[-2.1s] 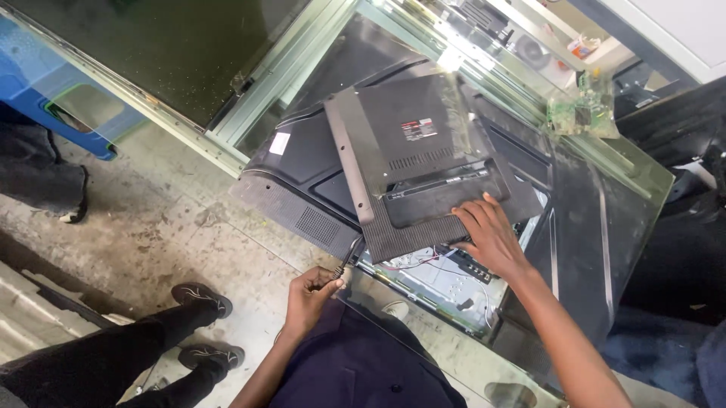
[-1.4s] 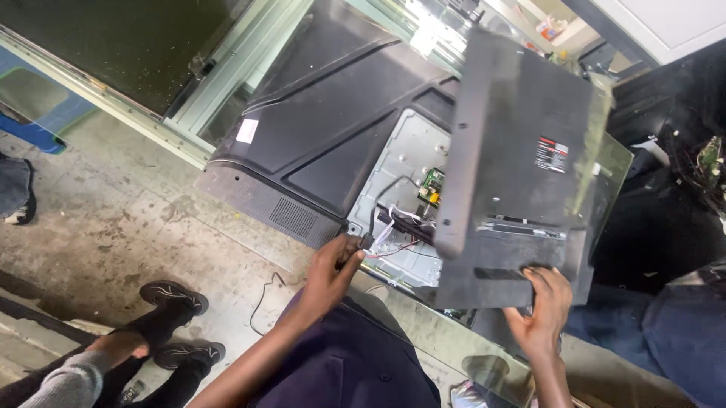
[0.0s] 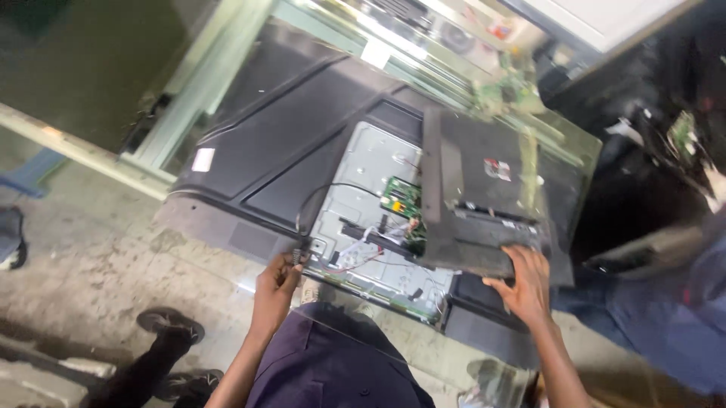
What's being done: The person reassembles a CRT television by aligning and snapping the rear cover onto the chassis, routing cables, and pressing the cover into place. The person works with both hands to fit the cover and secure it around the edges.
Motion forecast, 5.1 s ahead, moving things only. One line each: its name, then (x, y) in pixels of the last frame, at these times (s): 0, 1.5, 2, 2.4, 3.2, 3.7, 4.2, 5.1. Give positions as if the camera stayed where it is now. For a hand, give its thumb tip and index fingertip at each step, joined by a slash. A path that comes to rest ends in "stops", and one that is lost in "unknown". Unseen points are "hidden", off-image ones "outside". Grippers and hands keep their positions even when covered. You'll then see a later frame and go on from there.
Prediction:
black plastic rear cover panel: (490, 195) (483, 185) (483, 185) (483, 185) (500, 206) (496, 205) (540, 211) (544, 198)
black power cord: (302, 221) (301, 210) (278, 210) (382, 278) (526, 304) (488, 251) (559, 268) (567, 278)
left hand: (296, 267)/(297, 273) (278, 234)/(283, 234) (278, 236)/(288, 232) (329, 282)/(359, 290) (442, 271)/(430, 252) (435, 266)/(425, 258) (510, 270)/(490, 265) (569, 298)/(554, 281)
right hand: (483, 281)/(503, 249) (377, 198)/(375, 195) (353, 188)/(352, 189) (451, 241)/(450, 236) (551, 352)/(529, 344) (521, 291)/(528, 271) (594, 318)/(599, 294) (539, 288)/(583, 261)

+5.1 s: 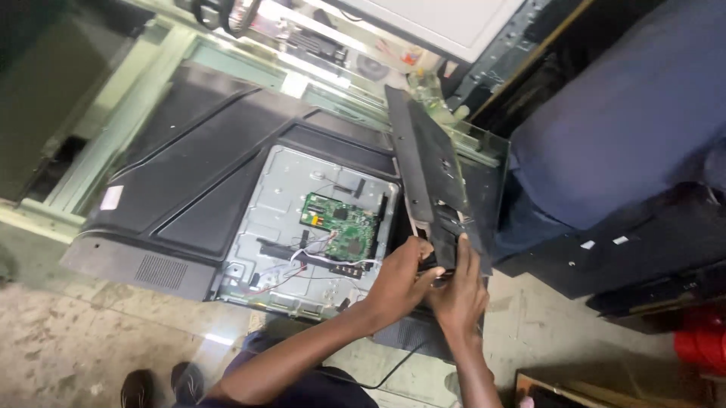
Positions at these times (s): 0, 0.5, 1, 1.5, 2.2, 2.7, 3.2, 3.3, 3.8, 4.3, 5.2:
black plastic rear cover panel: (434, 187) (435, 191) (433, 190) (432, 203) (423, 208) (421, 204) (411, 201) (410, 199) (414, 202) (409, 199) (420, 196)
black power cord: (454, 255) (456, 249) (468, 247) (459, 239) (438, 239) (431, 240) (426, 256) (426, 256) (426, 251) (427, 254) (356, 192)
left hand: (440, 269)/(429, 255) (426, 213)/(425, 193) (415, 191)/(408, 192) (408, 214)/(407, 200) (377, 243)/(383, 230) (381, 230)/(388, 235) (357, 214)/(360, 210) (354, 210)/(360, 205) (365, 177)/(374, 180) (352, 176)/(344, 183) (273, 192)/(264, 198)
right hand: (432, 269)/(463, 237) (421, 283)/(465, 240) (431, 285)/(484, 245) (420, 280)/(473, 251) (402, 287)/(450, 243) (393, 285)/(440, 246) (429, 281)/(447, 238) (429, 277)/(443, 242) (426, 283)/(441, 242) (405, 274)/(440, 238) (415, 279)/(460, 247)

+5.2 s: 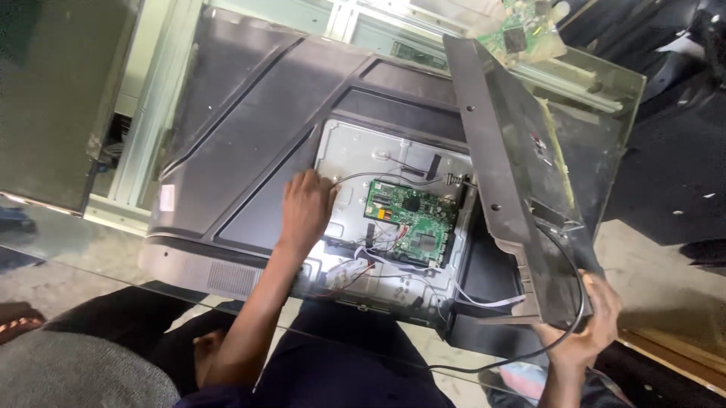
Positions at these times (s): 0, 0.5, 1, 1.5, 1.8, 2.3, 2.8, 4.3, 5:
black plastic rear cover panel: (524, 187) (522, 179) (521, 184) (527, 184) (518, 188) (519, 182) (514, 186) (510, 189) (506, 188)
black power cord: (437, 181) (416, 168) (409, 170) (411, 211) (403, 201) (408, 184) (405, 143) (402, 203) (379, 226)
left hand: (336, 188)/(326, 193) (350, 182)/(347, 197) (338, 199)/(322, 204) (352, 200)/(345, 203) (343, 197)/(345, 186) (288, 173)/(304, 165) (350, 170)/(342, 158) (330, 185)/(336, 182) (305, 178)/(309, 176)
right hand: (518, 311)/(591, 283) (540, 294)/(586, 274) (536, 295)/(583, 274) (546, 298)/(590, 272) (527, 307)/(580, 274) (539, 312)/(581, 274) (529, 291)/(569, 270) (523, 295)/(564, 267) (520, 304)/(557, 266)

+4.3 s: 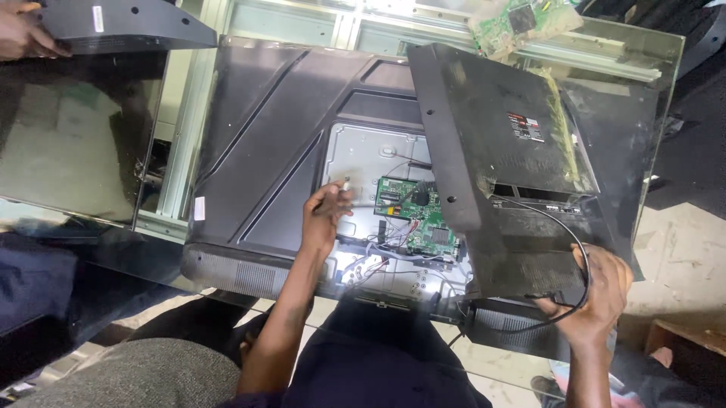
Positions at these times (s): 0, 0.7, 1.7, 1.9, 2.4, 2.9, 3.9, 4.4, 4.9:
black plastic rear cover panel: (513, 176) (510, 175) (495, 180) (495, 180) (495, 182) (494, 178) (486, 185) (479, 200) (463, 219)
black power cord: (408, 199) (388, 224) (387, 239) (388, 239) (389, 244) (387, 243) (367, 241) (364, 237) (373, 230)
left hand: (337, 188)/(344, 185) (314, 184)/(317, 181) (355, 210)/(361, 208) (351, 214)/(365, 210) (354, 215)/(364, 212) (349, 214)/(366, 211) (353, 228)/(343, 230) (340, 243)/(339, 224) (368, 232)/(361, 230)
right hand: (535, 286)/(578, 254) (533, 296)/(572, 254) (519, 286)/(548, 255) (517, 286)/(550, 255) (514, 289)/(547, 253) (512, 284)/(545, 253) (499, 291)/(526, 262) (502, 307)/(525, 281) (478, 322)/(495, 295)

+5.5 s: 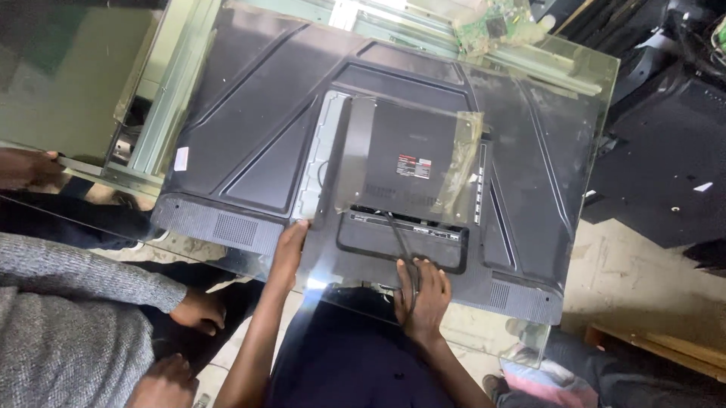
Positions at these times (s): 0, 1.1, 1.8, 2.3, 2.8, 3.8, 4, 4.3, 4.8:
black plastic rear cover panel: (403, 193) (382, 206) (377, 205) (381, 207) (376, 204) (369, 199) (368, 199) (358, 202) (366, 196)
black power cord: (403, 247) (398, 267) (398, 267) (398, 267) (398, 267) (350, 242) (346, 242) (343, 232) (341, 257)
left hand: (304, 222)/(315, 228) (290, 237)/(286, 235) (309, 210)/(315, 194) (296, 218)/(295, 194) (269, 241)/(292, 224) (287, 227)/(291, 238) (282, 228)/(278, 246) (282, 226)/(273, 248) (288, 225)/(280, 252)
right hand: (398, 286)/(400, 263) (409, 302)/(403, 273) (405, 308)/(407, 282) (414, 309)/(410, 282) (405, 305)/(401, 280) (339, 234)/(342, 219) (333, 222)/(336, 218) (333, 218)/(338, 219) (398, 250)/(413, 232)

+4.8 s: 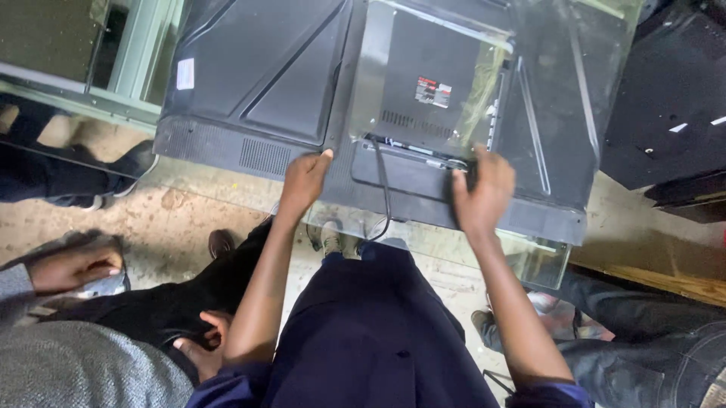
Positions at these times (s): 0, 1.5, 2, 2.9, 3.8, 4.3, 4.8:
black power cord: (385, 187) (385, 187) (385, 187) (380, 171) (375, 162) (374, 163) (379, 171)
left hand: (330, 152)/(322, 182) (373, 79)/(353, 58) (358, 85)/(343, 65) (365, 80)/(344, 61) (367, 80)/(345, 57) (366, 80)/(346, 68) (364, 82)/(342, 57)
right hand: (456, 173)/(476, 152) (478, 185)/(501, 176) (438, 182)/(457, 169) (376, 148)/(375, 150) (370, 139)/(371, 138) (370, 151)/(371, 146) (377, 150)/(373, 150)

